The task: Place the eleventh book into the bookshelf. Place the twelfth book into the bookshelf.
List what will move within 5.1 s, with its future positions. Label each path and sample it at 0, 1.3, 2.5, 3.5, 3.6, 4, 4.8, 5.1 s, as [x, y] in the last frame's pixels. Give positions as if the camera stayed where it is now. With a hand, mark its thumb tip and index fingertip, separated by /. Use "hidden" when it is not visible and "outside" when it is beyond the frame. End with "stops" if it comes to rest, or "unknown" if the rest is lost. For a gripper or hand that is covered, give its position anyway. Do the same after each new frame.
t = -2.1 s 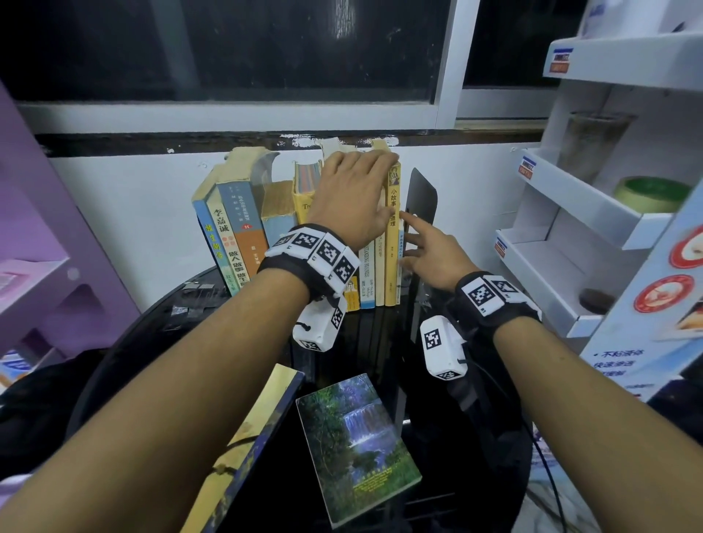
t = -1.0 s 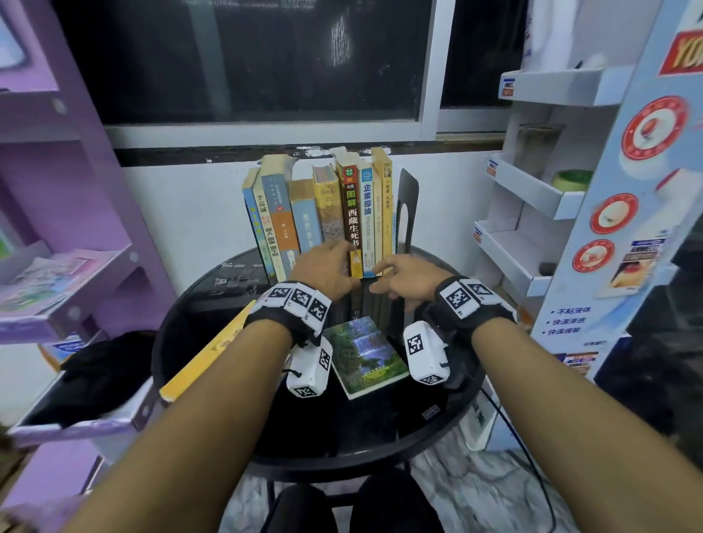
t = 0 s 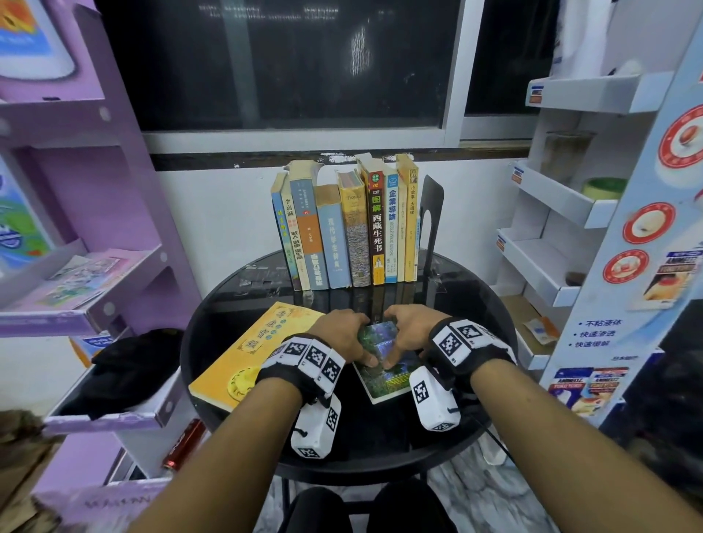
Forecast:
small green book with waterfall cover: [384, 360] [386, 311] [449, 268] [422, 245] stops
left hand: [376, 362]/[366, 322] [370, 309]/[358, 285] [418, 220]/[420, 189] [410, 198]/[413, 163] stops
right hand: [386, 366]/[387, 315] [381, 315]/[400, 266] [457, 251]/[446, 228] [419, 242]/[419, 212] [418, 242]/[419, 211] [416, 245]/[416, 211] [416, 253]/[413, 212] [413, 252]/[416, 211]

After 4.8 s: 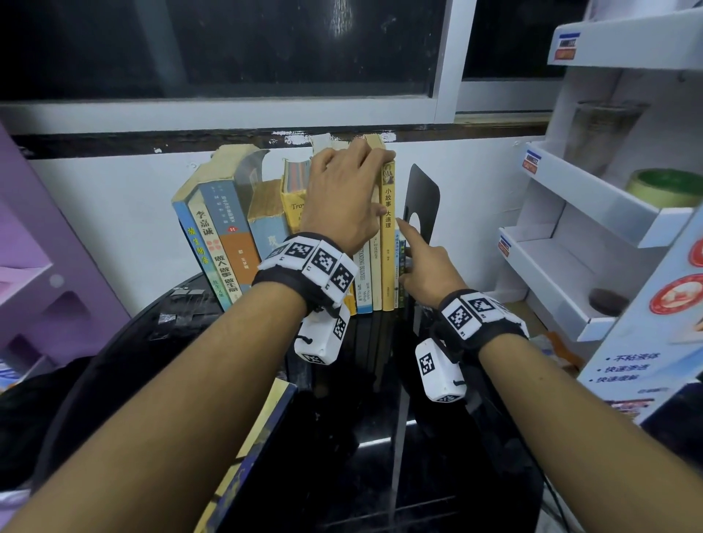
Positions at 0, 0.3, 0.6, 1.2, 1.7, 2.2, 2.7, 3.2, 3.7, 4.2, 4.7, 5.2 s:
yellow book with dark blue spine: [249, 451] [249, 451] [249, 451] [249, 451] [249, 451] [220, 438] [221, 450] [219, 452] [209, 404] [181, 396] [161, 382] [313, 351]
left hand: [386, 206]/[389, 153] [384, 208]/[389, 153] [368, 205]/[378, 149] [308, 274]/[312, 225] [235, 377]/[218, 320] [207, 452]/[183, 378] [201, 472]/[173, 405] [203, 476]/[179, 406] [176, 404]/[150, 348] [122, 417]/[128, 318] [124, 388]/[134, 286] [291, 326]/[272, 254]
right hand: [399, 274]/[394, 217] [395, 274]/[398, 216] [400, 267]/[402, 218] [379, 297]/[388, 255] [263, 380]/[294, 338] [223, 453]/[272, 384] [230, 481]/[272, 416] [243, 475]/[258, 402] [219, 411]/[243, 317] [149, 385]/[147, 314] [61, 407]/[95, 298] [315, 334]/[305, 243]

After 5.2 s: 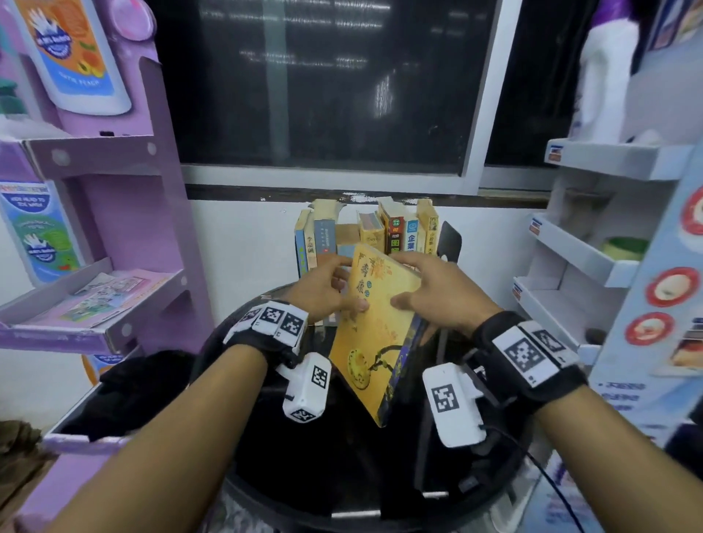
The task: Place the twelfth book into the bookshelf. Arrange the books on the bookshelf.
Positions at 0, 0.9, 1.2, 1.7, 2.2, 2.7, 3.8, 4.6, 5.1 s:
yellow book with dark blue spine: [376, 330] [496, 277] [490, 266] [487, 260] [472, 238] [450, 244] [448, 260] stops
left hand: [370, 303]/[358, 264] [451, 267]/[454, 222] [451, 268]/[453, 234] [435, 279]/[431, 274] [433, 276]/[429, 270] [429, 275]/[428, 270] [430, 277]/[431, 271] [435, 282]/[430, 271] [435, 280]/[432, 269]
right hand: [393, 297]/[388, 252] [512, 249]/[504, 218] [507, 240]/[502, 211] [507, 230]/[502, 203] [482, 217]/[488, 188] [454, 228]/[459, 204] [451, 260]/[450, 222] [446, 278]/[442, 224] [445, 272]/[440, 221]

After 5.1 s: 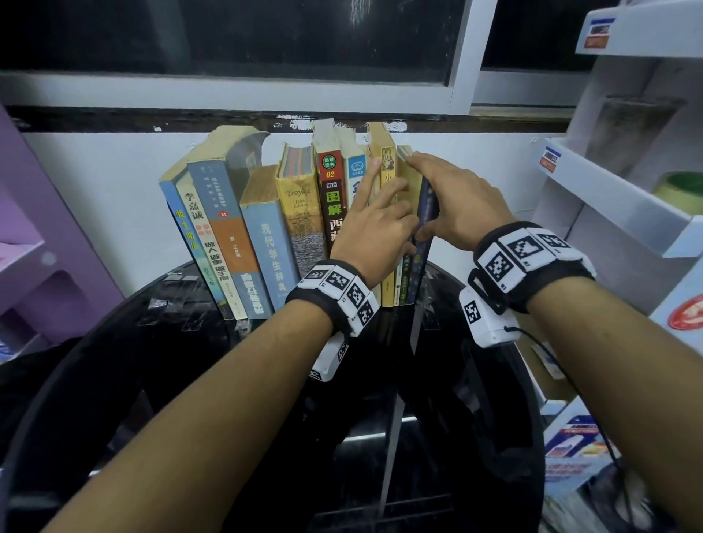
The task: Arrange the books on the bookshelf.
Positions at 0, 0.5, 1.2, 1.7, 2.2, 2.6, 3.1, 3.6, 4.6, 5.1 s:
yellow book with dark blue spine: [421, 224] [422, 226] [423, 228] [417, 230] [415, 230] [424, 234] [416, 232] [414, 232] [414, 233] [405, 223]
row of upright books: [293, 224] [293, 224] [293, 224] [306, 230] [312, 231] [328, 230] [321, 229] [321, 229] [322, 229] [314, 229]
left hand: [405, 249]/[401, 232] [409, 249]/[403, 233] [368, 231]/[371, 213] [217, 216]/[151, 143] [233, 233]/[197, 175] [252, 233]/[229, 185] [238, 230]/[219, 189] [239, 229]/[222, 187] [224, 251]/[208, 179] [190, 207]/[182, 158]
right hand: [419, 237]/[412, 156] [419, 244]/[416, 161] [411, 246]/[441, 157] [388, 239]/[445, 169] [382, 236]/[430, 176] [395, 231]/[437, 183] [376, 229]/[420, 187] [388, 226]/[429, 189] [395, 232]/[429, 186] [380, 191]/[402, 133]

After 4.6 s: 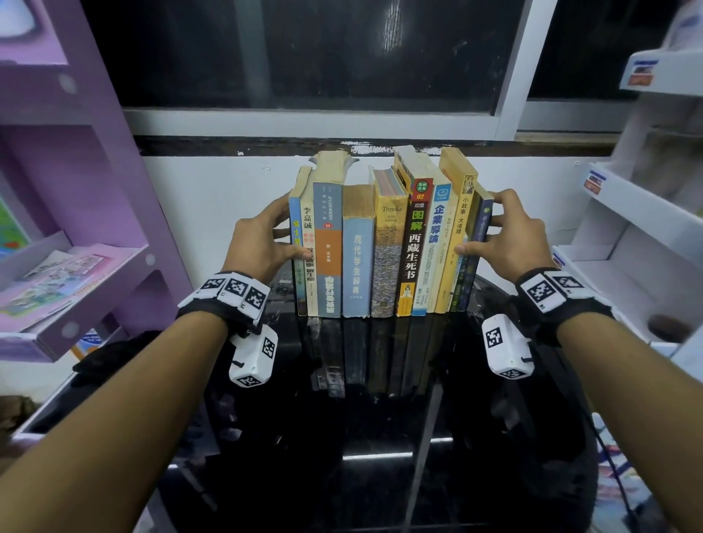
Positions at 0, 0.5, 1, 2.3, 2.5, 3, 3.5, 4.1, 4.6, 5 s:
yellow book with dark blue spine: [473, 245] [483, 229] stops
left hand: [309, 256]/[301, 196] [291, 219]/[284, 180] [291, 199]/[294, 165] [328, 214]/[323, 168] [326, 220]/[323, 171] [329, 221]/[325, 174] [385, 219]/[398, 174] [374, 220]/[393, 183] [414, 196]/[411, 152] [412, 213]/[422, 163]
right hand: [455, 244]/[486, 205] [450, 209]/[470, 162] [310, 314]/[282, 274] [340, 299]/[310, 262] [345, 299]/[315, 260] [346, 300]/[316, 261] [376, 297]/[349, 259] [374, 302]/[347, 260] [404, 293]/[376, 257] [407, 294]/[383, 257]

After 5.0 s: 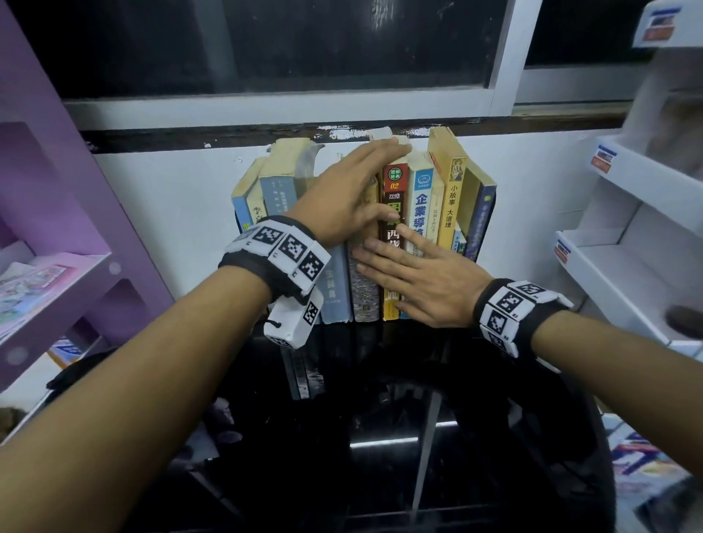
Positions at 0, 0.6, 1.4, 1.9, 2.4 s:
left hand: [392, 207]/[401, 147] [407, 207]/[409, 143] [422, 212]/[440, 147] [447, 203]/[457, 137] [447, 211]/[486, 148]
right hand: [392, 299]/[363, 258] [408, 301]/[376, 261] [420, 304]/[393, 258] [444, 308]/[415, 266] [453, 315]/[423, 269]

